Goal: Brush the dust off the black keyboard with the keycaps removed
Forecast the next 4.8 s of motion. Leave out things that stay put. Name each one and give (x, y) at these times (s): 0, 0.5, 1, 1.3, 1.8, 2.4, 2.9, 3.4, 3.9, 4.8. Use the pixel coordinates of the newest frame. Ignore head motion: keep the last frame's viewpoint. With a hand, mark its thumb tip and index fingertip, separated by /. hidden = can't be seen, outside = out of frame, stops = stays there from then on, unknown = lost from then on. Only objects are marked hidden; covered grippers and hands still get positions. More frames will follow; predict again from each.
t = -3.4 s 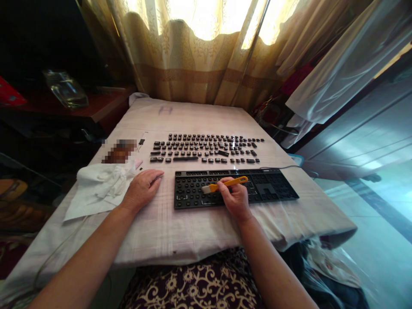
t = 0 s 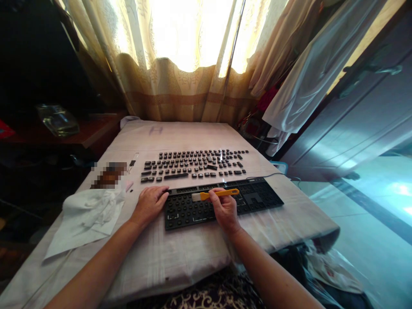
small yellow-handled brush: (216, 194) (250, 188) (219, 193) (209, 195) (202, 200) stops
black keyboard without keycaps: (224, 202) (224, 204) (208, 201) stops
left hand: (165, 193)/(168, 189) (164, 194)/(168, 191) (149, 188)/(154, 187) (153, 184)/(157, 183) (153, 186)/(157, 185) (155, 187)/(159, 187) (153, 187)/(157, 186) (152, 187)/(157, 185) (165, 195)/(168, 186) (151, 184)/(157, 184)
right hand: (211, 191)/(209, 195) (244, 182)/(242, 186) (212, 192)/(210, 193) (203, 193)/(201, 196) (197, 199)/(193, 201) stops

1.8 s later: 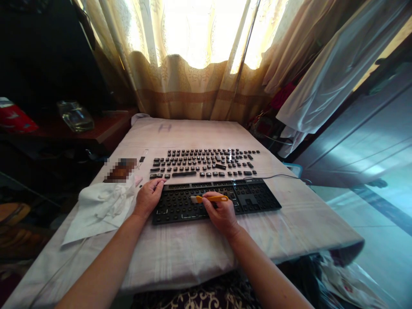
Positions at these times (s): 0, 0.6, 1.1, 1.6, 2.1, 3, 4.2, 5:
left hand: (161, 182)/(166, 182) (163, 184)/(167, 183) (161, 184)/(166, 183) (160, 183)/(165, 182) (172, 192)/(176, 183) (160, 181)/(165, 180) stops

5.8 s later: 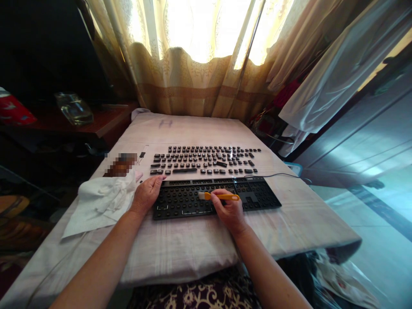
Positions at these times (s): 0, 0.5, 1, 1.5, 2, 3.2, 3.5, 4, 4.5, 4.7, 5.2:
left hand: (160, 178)/(166, 179) (161, 178)/(166, 179) (161, 178)/(166, 178) (160, 178)/(165, 179) (161, 178)/(166, 180) (161, 178)/(166, 180) (161, 178)/(166, 180) (176, 187)/(181, 179) (214, 204)/(222, 189) (172, 178)/(176, 166) (156, 174)/(157, 166)

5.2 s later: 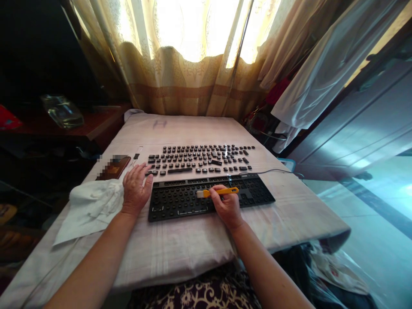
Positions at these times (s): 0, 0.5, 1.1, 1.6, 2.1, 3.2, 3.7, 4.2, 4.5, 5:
small yellow-handled brush: (218, 192) (217, 193) (221, 191) (224, 191) (224, 190) (232, 190) (229, 191) (230, 190) (228, 191) (232, 190)
left hand: (150, 175)/(151, 167) (151, 178)/(154, 173) stops
right hand: (213, 189)/(210, 193) (212, 190)/(209, 195) (215, 189)/(212, 192) (219, 187)/(216, 191) (219, 187)/(216, 191) (226, 186)/(224, 190) (223, 188)/(220, 192) (225, 186)/(222, 191) stops

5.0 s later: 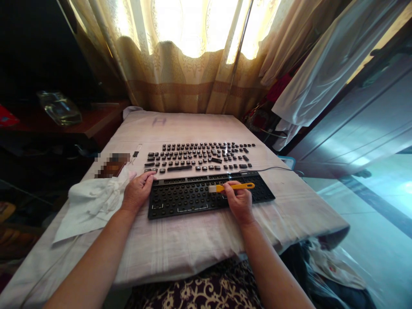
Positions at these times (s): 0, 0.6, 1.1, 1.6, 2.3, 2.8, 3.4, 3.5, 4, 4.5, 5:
right hand: (225, 184)/(222, 188) (222, 186)/(220, 191) (223, 186)/(220, 190) (225, 184)/(222, 189) (231, 182)/(227, 187) (229, 183)/(226, 187) (230, 183)/(226, 188) (231, 183)/(227, 187) (227, 183)/(224, 190) (235, 180)/(229, 186) (227, 181)/(224, 191)

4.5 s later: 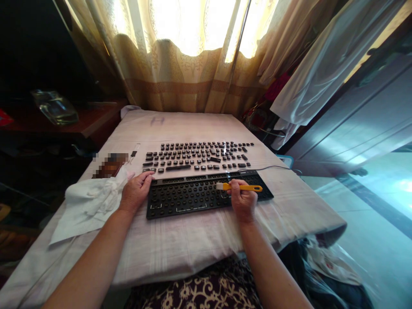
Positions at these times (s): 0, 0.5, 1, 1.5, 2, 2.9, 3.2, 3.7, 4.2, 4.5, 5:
small yellow-handled brush: (239, 187) (233, 189) (241, 184) (239, 187) (238, 187) (237, 186) (243, 186) (236, 188) (232, 193) (248, 187) (252, 182)
right hand: (234, 179)/(229, 185) (226, 180)/(223, 190) (234, 177)/(231, 186) (233, 180)/(230, 190) (231, 179)/(229, 189) (230, 179)/(227, 189) (236, 177)/(232, 186) (229, 181)/(227, 191) (224, 187)/(222, 193) (237, 184)/(234, 185) (244, 180)/(241, 181)

